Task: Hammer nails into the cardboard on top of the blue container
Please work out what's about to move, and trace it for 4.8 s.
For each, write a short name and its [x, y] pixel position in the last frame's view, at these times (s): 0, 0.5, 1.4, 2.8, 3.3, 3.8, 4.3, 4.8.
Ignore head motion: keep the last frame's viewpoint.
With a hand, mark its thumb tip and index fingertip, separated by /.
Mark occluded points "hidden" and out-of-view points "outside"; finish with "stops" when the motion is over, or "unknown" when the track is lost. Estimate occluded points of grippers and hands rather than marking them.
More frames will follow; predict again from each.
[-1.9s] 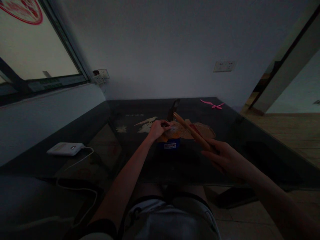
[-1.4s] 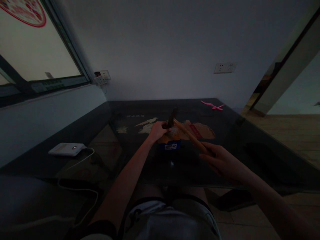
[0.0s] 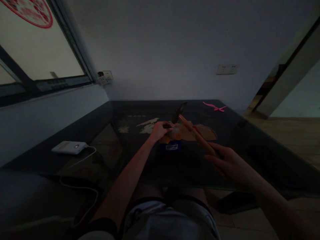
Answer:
wooden-handled hammer: [194, 131] [192, 134] [205, 155] [211, 161] [208, 161] [210, 160] [208, 158] [207, 155]
small metal nail: hidden hidden hidden [154, 150] [155, 131] [173, 124] [174, 126] [176, 127]
left hand: [172, 130]/[172, 128] [172, 130]/[172, 128] [174, 127]/[172, 123] [150, 149]/[150, 149] [157, 132]/[154, 124] [175, 125]/[174, 124] [175, 127]/[175, 126] [176, 127]/[177, 127]
right hand: [203, 157]/[199, 146] [201, 158]/[197, 148] [211, 181]/[206, 168] [218, 188]/[214, 176] [217, 188]/[212, 177] [218, 187]/[214, 176] [215, 186]/[210, 173] [215, 182]/[209, 170]

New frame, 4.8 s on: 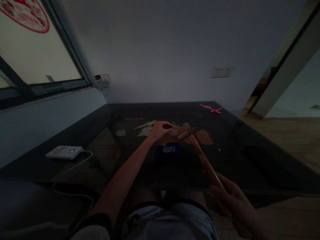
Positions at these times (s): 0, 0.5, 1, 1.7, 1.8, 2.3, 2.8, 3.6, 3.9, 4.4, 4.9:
wooden-handled hammer: [203, 157] [200, 154] [193, 128] [192, 127] [191, 129] [189, 135] [190, 134] [191, 132] [189, 136] [190, 133] [191, 130]
right hand: [211, 183]/[206, 171] [207, 180]/[202, 168] [205, 153]/[198, 144] [205, 151]/[196, 139] [205, 152]/[196, 142] [203, 156]/[197, 150] stops

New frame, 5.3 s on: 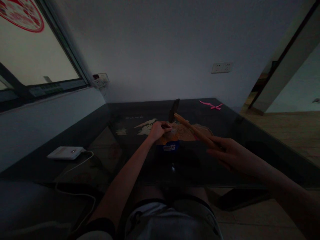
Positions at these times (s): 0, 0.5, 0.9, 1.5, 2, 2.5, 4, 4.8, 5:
wooden-handled hammer: [192, 128] [190, 131] [190, 131] [192, 131] [192, 129] [200, 137] [215, 159] [211, 158] [209, 154]
small metal nail: hidden hidden hidden hidden hidden hidden [149, 139] [172, 126] [172, 126]
left hand: [171, 129]/[170, 129] [171, 130]/[170, 129] [171, 130]/[170, 129] [171, 130]/[170, 129] [171, 129]/[171, 129] [171, 129]/[171, 121] [146, 141]/[146, 139] [173, 127]/[171, 126] [173, 127]/[172, 126]
right hand: [205, 152]/[201, 147] [204, 154]/[199, 148] [203, 154]/[198, 147] [204, 154]/[198, 147] [204, 153]/[199, 145] [210, 163]/[205, 152] [221, 187]/[216, 174] [217, 184]/[212, 172] [216, 180]/[210, 167]

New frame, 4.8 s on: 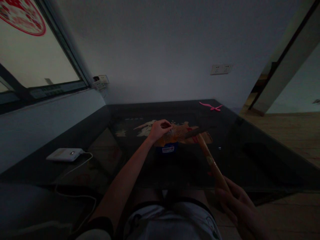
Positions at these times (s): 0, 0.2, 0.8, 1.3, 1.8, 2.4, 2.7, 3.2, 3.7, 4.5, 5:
wooden-handled hammer: [210, 160] [208, 155] [197, 131] [191, 130] [193, 126] [191, 128] [193, 126] [193, 129] [191, 134] [191, 134] [193, 129]
right hand: [216, 186]/[211, 174] [215, 182]/[209, 169] [207, 154]/[203, 145] [204, 149]/[197, 144] [206, 148]/[198, 140] [206, 151]/[198, 142] [207, 150]/[198, 140] [207, 153]/[200, 144] [205, 154]/[199, 148] [205, 155]/[203, 151] [206, 154]/[202, 149]

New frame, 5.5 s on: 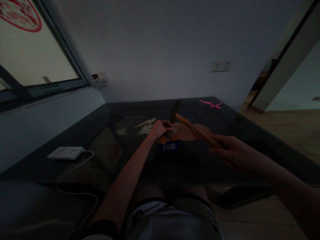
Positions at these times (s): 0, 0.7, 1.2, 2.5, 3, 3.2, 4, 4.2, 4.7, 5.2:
wooden-handled hammer: [194, 128] [195, 126] [194, 128] [193, 132] [196, 128] [206, 127] [226, 150] [221, 152] stops
small metal nail: hidden hidden hidden hidden hidden hidden hidden hidden [149, 155] [174, 123]
left hand: [173, 129]/[172, 129] [173, 129]/[172, 128] [173, 129]/[172, 128] [173, 130]/[173, 128] [173, 130]/[173, 128] [171, 127]/[170, 117] [149, 150]/[148, 149] [146, 150]/[147, 151] [146, 157]/[149, 156] [175, 123]/[173, 123]
right hand: [208, 152]/[204, 146] [207, 150]/[204, 145] [207, 152]/[204, 146] [205, 154]/[202, 149] [210, 152]/[205, 144] [220, 155]/[215, 144] [233, 179]/[228, 165] [228, 179]/[223, 167] stops

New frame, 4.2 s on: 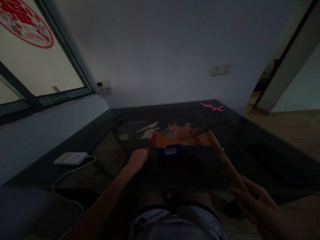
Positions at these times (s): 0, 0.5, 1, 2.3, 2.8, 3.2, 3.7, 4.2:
wooden-handled hammer: [222, 157] [220, 156] [222, 158] [200, 126] [195, 130] [194, 131] [194, 135] [195, 134]
small metal nail: hidden [150, 160] [174, 127] [173, 133] stops
left hand: [148, 155]/[148, 156] [147, 162]/[150, 161] [175, 128]/[173, 127] [174, 133]/[173, 132] stops
right hand: [230, 185]/[225, 172] [228, 184]/[224, 172] [229, 185]/[226, 174] [213, 151]/[206, 140] [209, 150]/[201, 140] [210, 154]/[201, 144] [209, 157]/[205, 153] [209, 158]/[204, 151]

